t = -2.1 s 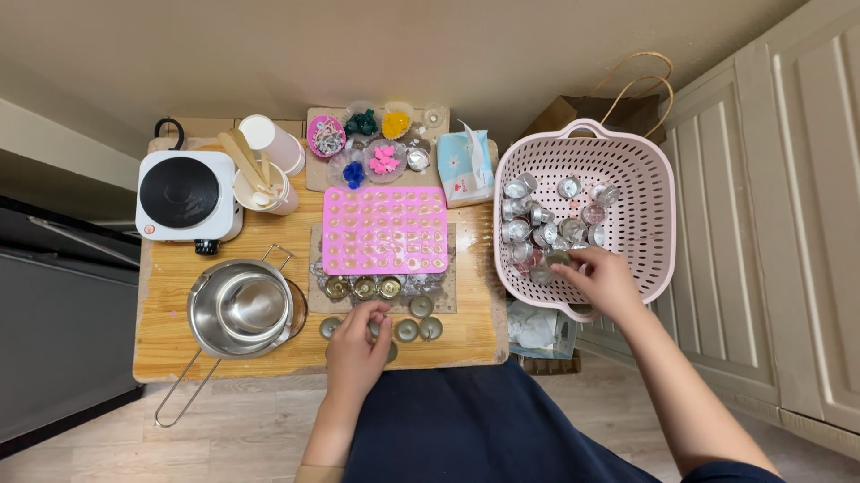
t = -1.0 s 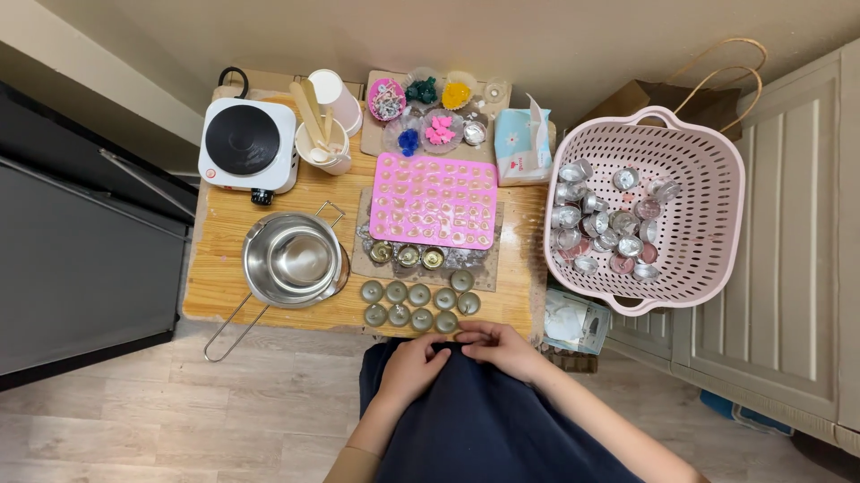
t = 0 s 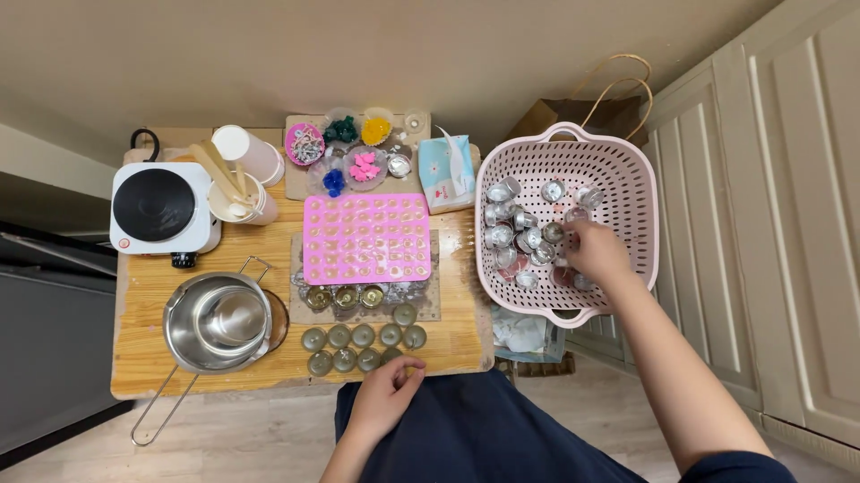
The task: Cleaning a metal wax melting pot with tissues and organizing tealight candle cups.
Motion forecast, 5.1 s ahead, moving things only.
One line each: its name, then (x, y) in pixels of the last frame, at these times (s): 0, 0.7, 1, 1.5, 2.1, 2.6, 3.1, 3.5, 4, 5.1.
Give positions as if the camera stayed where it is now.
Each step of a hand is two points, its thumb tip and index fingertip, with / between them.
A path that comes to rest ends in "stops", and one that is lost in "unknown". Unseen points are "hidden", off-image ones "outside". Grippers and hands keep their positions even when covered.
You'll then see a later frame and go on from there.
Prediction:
grey-green tealight candle: (554, 232) (572, 227) (512, 308) (427, 363) (418, 359) stops
grey-green tealight candle: hidden hidden hidden hidden hidden (517, 216) (522, 214) (545, 207) (506, 302) (437, 343)
left hand: (423, 375)/(421, 369) (419, 370)/(418, 363) (398, 355)/(400, 349) (366, 353)/(370, 349) (379, 347)/(382, 343) (401, 333)/(403, 327) (399, 328)/(401, 322) (401, 324)/(403, 319) (387, 327)/(391, 321) (402, 333)/(404, 320)
right hand: (568, 250)/(565, 226) (561, 238)/(579, 221) (506, 325)/(510, 283) (436, 379)/(431, 339) (511, 274)/(505, 257) (543, 242)/(547, 220) (522, 235)/(524, 203) (542, 223)/(557, 199) (503, 320)/(511, 290) (500, 322)/(505, 305)

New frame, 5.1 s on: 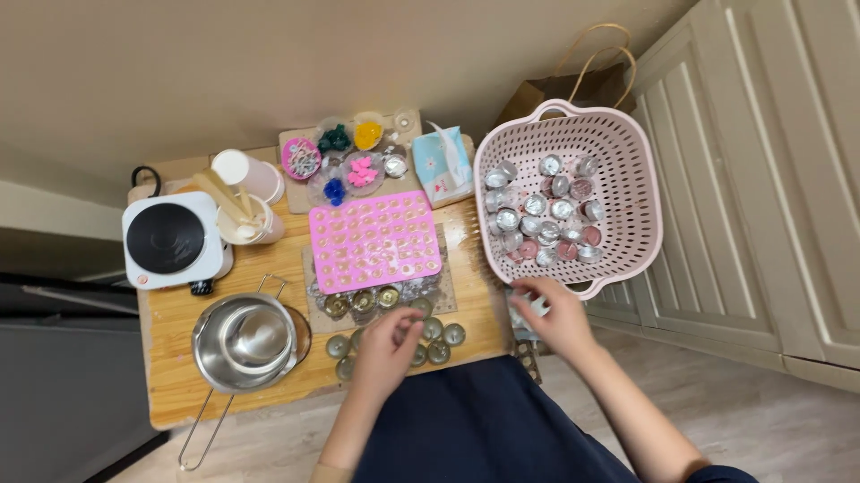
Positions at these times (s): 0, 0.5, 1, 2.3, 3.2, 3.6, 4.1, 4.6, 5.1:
left hand: (420, 326)/(420, 314) (503, 233)/(506, 221) (516, 246)/(519, 233) (506, 245)/(509, 232) (486, 271)/(487, 255) (415, 313)/(417, 297) (233, 380)/(238, 360) (179, 388)/(188, 368) (190, 360)/(203, 344)
right hand: (514, 302)/(516, 285) (541, 222)/(532, 212) (561, 195)/(554, 186) (591, 201)/(580, 188) (565, 221)/(569, 219) (497, 232)/(465, 263) (296, 192)/(307, 185) (289, 194)/(294, 170) (295, 184)/(304, 173)

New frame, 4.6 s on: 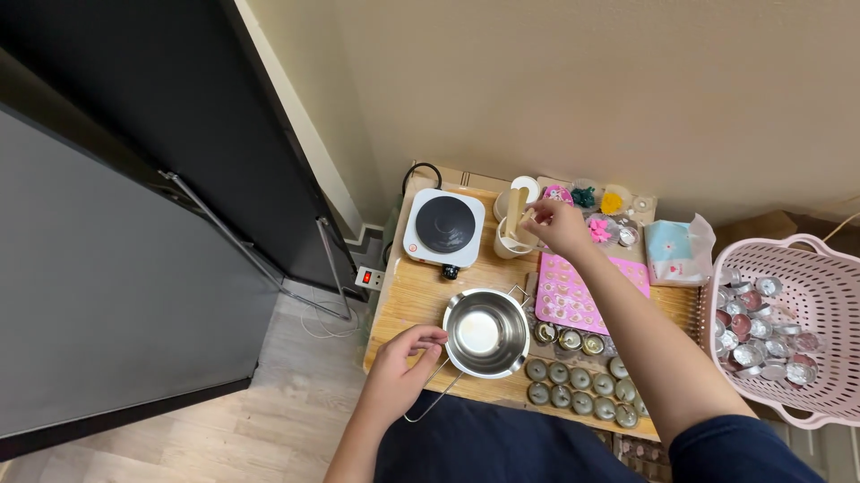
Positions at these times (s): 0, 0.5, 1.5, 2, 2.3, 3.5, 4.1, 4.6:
wooden craft stick: (512, 212) (512, 212) (532, 217) (570, 210) (583, 244) (616, 401) (611, 413) (608, 409)
left hand: (439, 348)/(444, 334) (450, 329)/(455, 319) (530, 254)/(510, 213) (531, 257)/(511, 209) (561, 271)/(547, 221) (529, 412)/(519, 396) (532, 383)/(509, 360) (541, 381)/(521, 360)
right hand: (524, 226)/(532, 208) (532, 220)/(541, 215) (535, 223)/(539, 214) (590, 212)/(592, 212) (620, 247)/(615, 249) (620, 408)/(602, 413) (615, 419)/(597, 422) (612, 415)/(596, 420)

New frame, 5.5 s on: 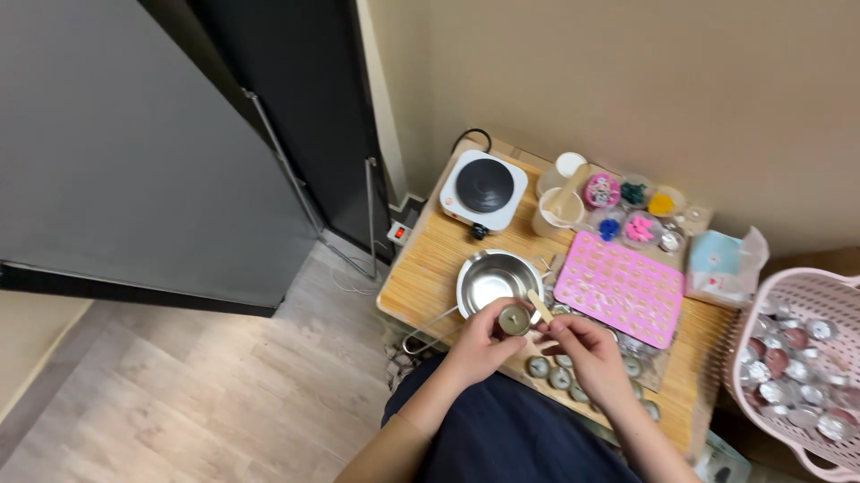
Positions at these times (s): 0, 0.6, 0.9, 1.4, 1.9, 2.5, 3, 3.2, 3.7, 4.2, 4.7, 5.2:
grey-green tealight candle: (513, 319) (487, 297) (499, 300) (499, 306) (496, 301) (498, 302) (497, 303) (497, 304) (496, 300) (501, 302) (502, 318) (497, 302)
wooden craft stick: (542, 307) (507, 306) (514, 311) (509, 315) (506, 311) (508, 311) (503, 311) (503, 310) (503, 310) (510, 313) (506, 321) (505, 313)
left hand: (524, 340)/(529, 309) (509, 315)/(502, 295) (510, 319)/(510, 298) (514, 319)/(509, 303) (513, 316)/(505, 300) (512, 317)/(508, 302) (505, 320)/(506, 303) (503, 322)/(504, 304) (514, 317)/(505, 298) (508, 322)/(509, 299) (502, 332)/(510, 318) (511, 319)/(507, 306)
right hand: (558, 327)/(544, 329) (519, 315)/(523, 315) (529, 322)/(529, 319) (520, 322)/(523, 324) (514, 321)/(515, 318) (516, 316)/(519, 313) (511, 317)/(515, 312) (510, 317)/(514, 313) (510, 316)/(516, 317) (521, 318)/(522, 323) (519, 324)/(518, 324) (514, 321)/(516, 322)

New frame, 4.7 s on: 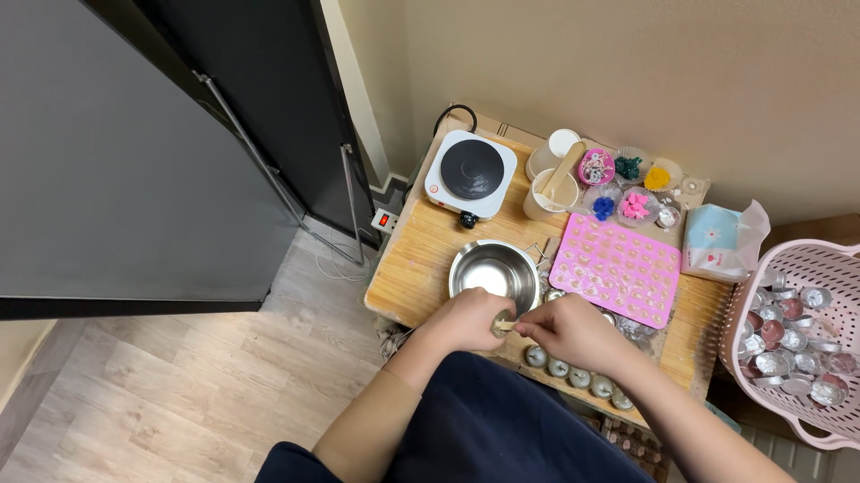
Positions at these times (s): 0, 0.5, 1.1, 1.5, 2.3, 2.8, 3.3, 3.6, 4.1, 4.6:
grey-green tealight candle: (503, 322) (497, 306) (501, 314) (505, 304) (481, 282) (479, 273) (491, 280) (496, 294) (498, 304) (493, 299)
wooden craft stick: (508, 326) (505, 315) (505, 320) (510, 309) (518, 291) (511, 288) (526, 289) (512, 306) (500, 319) (497, 317)
left hand: (503, 334)/(511, 319) (513, 322)/(508, 308) (513, 325)/(509, 312) (526, 316)/(515, 301) (495, 304)/(484, 271) (491, 292)/(488, 247) (501, 299)/(501, 266) (507, 311)/(513, 280) (503, 315)/(500, 297) (497, 313)/(494, 292)
right hand: (521, 330)/(520, 328) (516, 324)/(517, 323) (514, 323)/(515, 323) (516, 310)/(517, 308) (522, 299)/(516, 301) (524, 300)/(521, 288) (538, 300)/(542, 299) (526, 315)/(526, 307) (512, 326)/(517, 345) (509, 327)/(504, 335)

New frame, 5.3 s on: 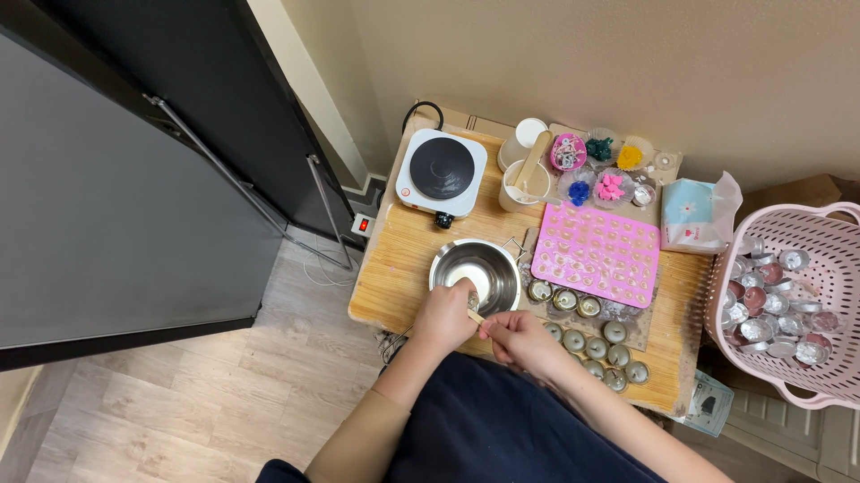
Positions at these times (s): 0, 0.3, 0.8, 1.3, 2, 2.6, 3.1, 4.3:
left hand: (482, 320)/(470, 293) (481, 319)/(473, 294) (487, 314)/(478, 294) (505, 318)/(495, 306) (496, 318)/(486, 303) (494, 325)/(488, 306) (490, 321)/(481, 305) (494, 326)/(481, 310)
right hand: (489, 324)/(484, 338) (500, 321)/(498, 338) (493, 323)/(494, 330) (495, 318)/(500, 325) (501, 327)/(503, 331) (495, 332)/(503, 340) (490, 330)/(495, 338) (481, 321)/(487, 327)

